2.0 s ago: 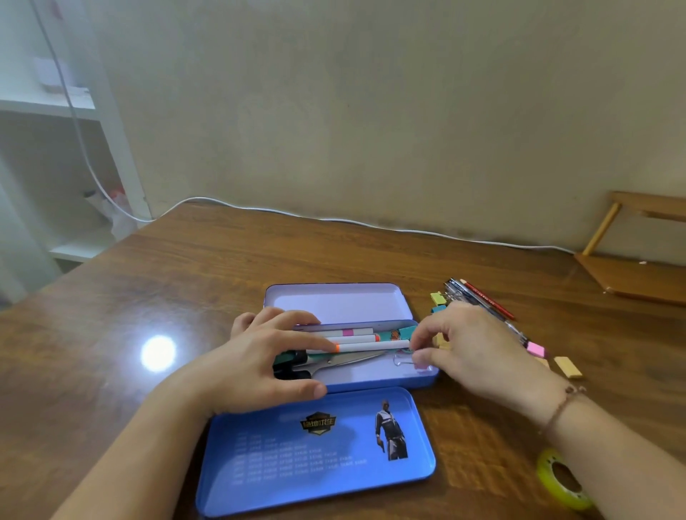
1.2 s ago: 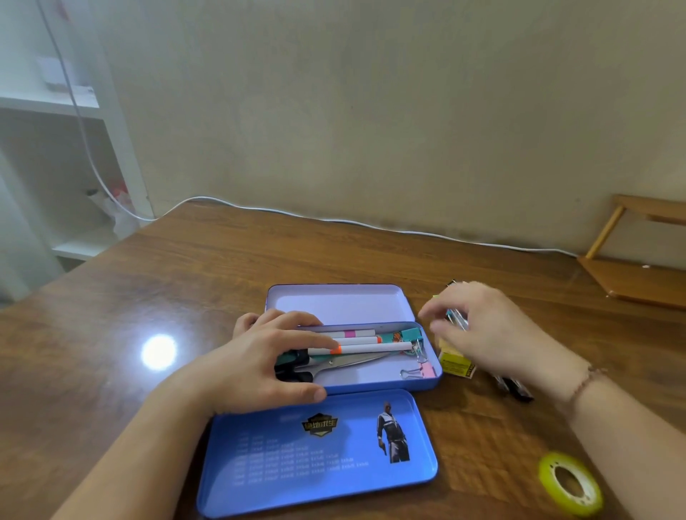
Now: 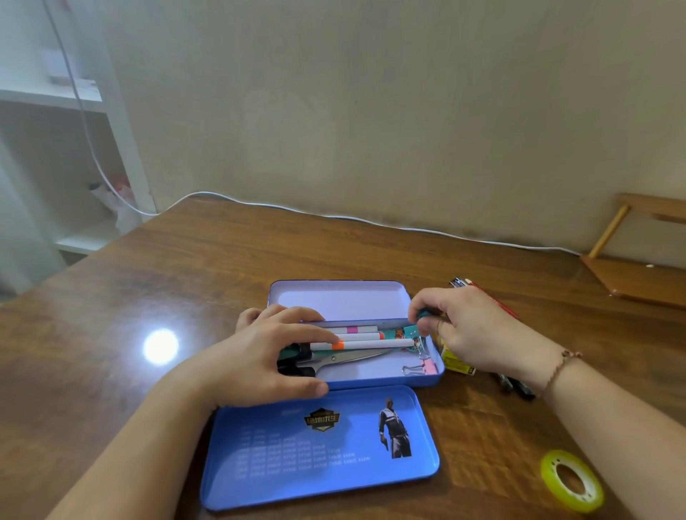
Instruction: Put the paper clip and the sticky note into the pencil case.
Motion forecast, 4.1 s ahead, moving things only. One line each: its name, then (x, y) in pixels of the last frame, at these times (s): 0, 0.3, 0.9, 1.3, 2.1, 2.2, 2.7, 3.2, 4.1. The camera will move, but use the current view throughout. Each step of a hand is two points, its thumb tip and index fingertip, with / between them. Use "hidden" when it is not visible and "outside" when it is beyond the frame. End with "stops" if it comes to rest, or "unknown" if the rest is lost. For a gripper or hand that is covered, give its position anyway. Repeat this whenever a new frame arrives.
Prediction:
teal binder clip: (424, 315) (419, 337) (415, 355) (412, 370) (419, 366) stops
yellow-green binder clip: (439, 297) (439, 297) (439, 297) (439, 297) (439, 297) (439, 297) (400, 341) (392, 362) (395, 361)
left hand: (332, 385)/(345, 336) (330, 386)/(345, 336) (332, 388)/(351, 343) (335, 385)/(345, 370) stops
right hand: (417, 321)/(406, 323) (413, 348)/(396, 333) (406, 363)/(402, 353) (401, 354)/(399, 356) (453, 293)/(439, 281) (441, 297)/(429, 277) (400, 347)/(381, 327) (392, 360)/(373, 334) (430, 358)/(392, 349)

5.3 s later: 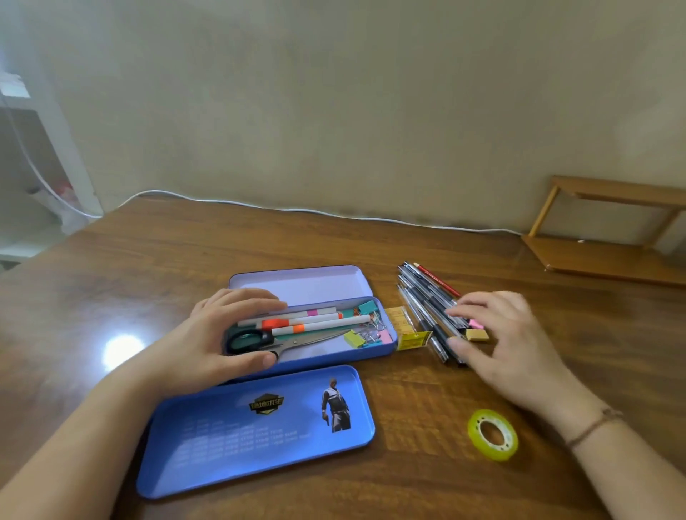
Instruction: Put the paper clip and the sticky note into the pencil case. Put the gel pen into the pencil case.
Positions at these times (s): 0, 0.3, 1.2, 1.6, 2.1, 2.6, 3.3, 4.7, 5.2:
yellow sticky note pack: (407, 329) (429, 326) (344, 301) (300, 343) (333, 347) stops
blue pencil case tray: (259, 429) (259, 429) (259, 429) (259, 429) (259, 429) (280, 421) (377, 434) (417, 443) (417, 443)
black gel pen: (424, 325) (424, 325) (424, 325) (424, 325) (424, 325) (424, 325) (441, 292) (399, 398) (399, 404)
black gel pen: (442, 331) (442, 331) (442, 331) (442, 331) (442, 331) (442, 331) (442, 331) (434, 317) (421, 335)
left hand: (278, 355)/(289, 305) (296, 342)/(295, 277) (371, 328)/(351, 289) (286, 344)/(289, 330) (284, 386)/(296, 323) (270, 485)/(283, 411) (353, 507)/(375, 466) (356, 397)/(362, 394) (302, 326)/(314, 324)
right hand: (448, 339)/(447, 316) (442, 330)/(438, 329) (357, 293)/(350, 292) (305, 325)/(293, 326) (345, 358)/(334, 332) (420, 359)/(431, 357) (463, 315)/(465, 323) (436, 335)/(456, 336) (463, 330)/(453, 346)

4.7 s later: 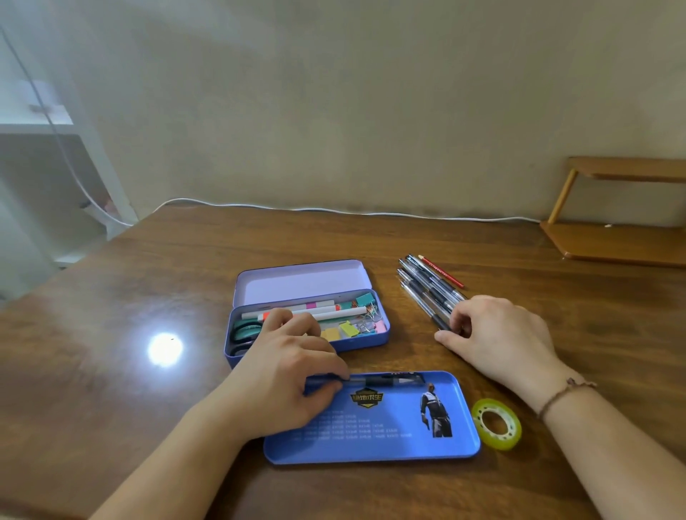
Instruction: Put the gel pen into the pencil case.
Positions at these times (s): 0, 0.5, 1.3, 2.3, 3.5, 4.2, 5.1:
black gel pen: (428, 308) (396, 322) (325, 334) (345, 385) (361, 391) stops
black gel pen: hidden (417, 298) (417, 298) (417, 298) (422, 296) (308, 307) (365, 399)
left hand: (343, 384)/(350, 380) (285, 316)/(299, 313) (352, 344)/(352, 333) (328, 389)/(329, 376) (341, 393)/(341, 381) (318, 299)/(341, 305) (336, 377)/(346, 378)
right hand: (429, 325)/(451, 326) (438, 317)/(431, 333) (344, 367)/(345, 332) (360, 390)/(364, 375) (433, 316)/(448, 318) (351, 365)/(362, 352) (397, 405)/(403, 382)

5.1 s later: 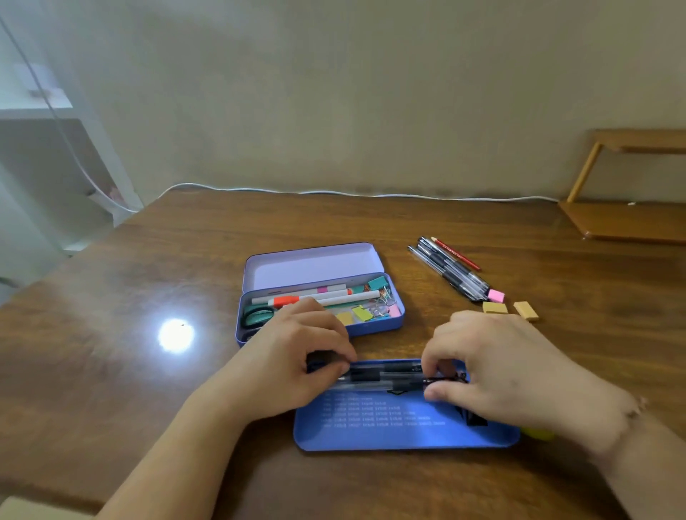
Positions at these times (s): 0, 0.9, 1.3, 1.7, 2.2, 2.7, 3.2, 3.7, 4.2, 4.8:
blue pencil case tray: (404, 406) (404, 406) (404, 406) (404, 406) (404, 406) (404, 406) (404, 406) (404, 406) (404, 406) (395, 388)
black gel pen: (443, 272) (443, 272) (439, 272) (386, 332) (349, 329) (366, 397) (367, 394) (365, 389) (362, 388) (366, 373)
left hand: (350, 362)/(361, 363) (345, 383)/(348, 369) (326, 339)/(336, 339) (313, 282)/(340, 282) (363, 317)/(347, 284) (324, 362)/(339, 364) (343, 382)/(344, 376) (344, 405)/(347, 373) (338, 403)/(335, 375) (338, 386)/(335, 355)
right hand: (416, 390)/(420, 367) (462, 295)/(470, 281) (460, 291)/(467, 288) (453, 279)/(445, 277) (360, 367)/(366, 352) (390, 425)/(391, 395) (373, 403)/(377, 379) (369, 396)/(368, 366) (367, 395)/(367, 367) (367, 377)/(371, 346)

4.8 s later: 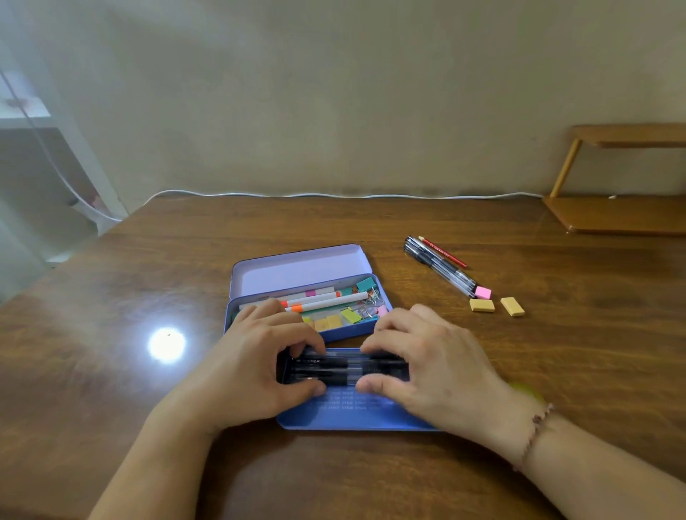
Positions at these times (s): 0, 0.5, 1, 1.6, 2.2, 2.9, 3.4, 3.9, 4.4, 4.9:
black gel pen: (353, 376) (362, 378) (356, 393) stops
black gel pen: (439, 271) (439, 271) (425, 271) (342, 297) (366, 411) (366, 410) (363, 410) (352, 405) stops
black gel pen: hidden hidden (436, 264) (436, 264) (436, 264) (436, 264) (433, 270) (366, 384) (355, 422) (357, 421)
left hand: (327, 390)/(323, 359) (344, 391)/(351, 348) (362, 396)/(363, 353) (342, 311)/(352, 328) (346, 350)/(356, 342) (358, 410)/(365, 370) (361, 404)/(370, 375) (258, 316)/(281, 305) (329, 380)/(337, 381) (336, 416)/(339, 382)
right hand: (355, 380)/(360, 348) (450, 289)/(465, 288) (455, 281)/(464, 284) (406, 313)/(409, 232) (418, 401)/(420, 386) (440, 293)/(446, 284) (463, 278)/(470, 283) (431, 371)/(433, 376) (402, 416)/(413, 393) (396, 420)/(416, 401)

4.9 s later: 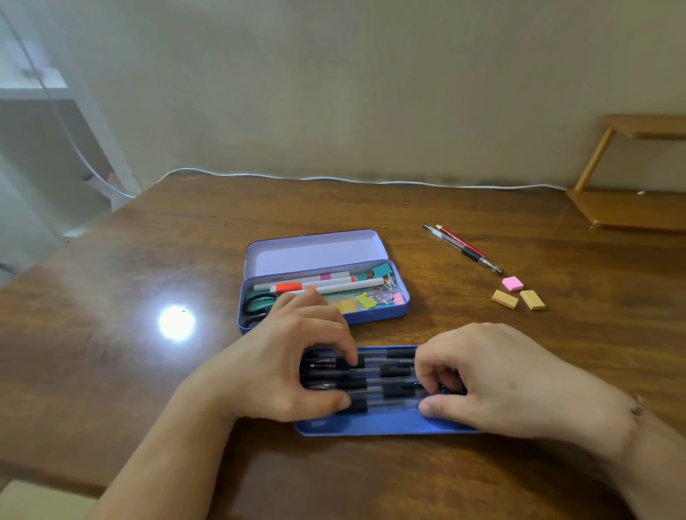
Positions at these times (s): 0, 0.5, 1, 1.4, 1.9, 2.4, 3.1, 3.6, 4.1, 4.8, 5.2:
black gel pen: (375, 404) (376, 395) (379, 396) (389, 397) (389, 396) (396, 404) (397, 399) (386, 383) (389, 384) (386, 379) (386, 379)
black gel pen: (463, 249) (463, 249) (461, 253) (459, 257) (407, 355) (460, 302) (476, 284) (438, 367) (394, 401) (394, 392) (388, 386)
left hand: (352, 399)/(356, 365) (357, 396)/(359, 356) (361, 407)/(369, 346) (377, 409)/(383, 346) (308, 309)/(326, 309) (357, 406)/(363, 339) (367, 406)/(359, 392) (359, 374)/(357, 373) (365, 372)/(360, 361) (371, 396)/(368, 362) (365, 390)/(375, 341)
right hand: (413, 406)/(434, 388) (453, 302)/(458, 293) (479, 274)/(487, 267) (507, 258)/(497, 256) (473, 325)/(460, 321) (522, 288)/(507, 277) (543, 273)/(530, 265) (496, 334)/(485, 323) (451, 395)/(439, 392) (441, 387)/(453, 386) (478, 277)/(481, 279)

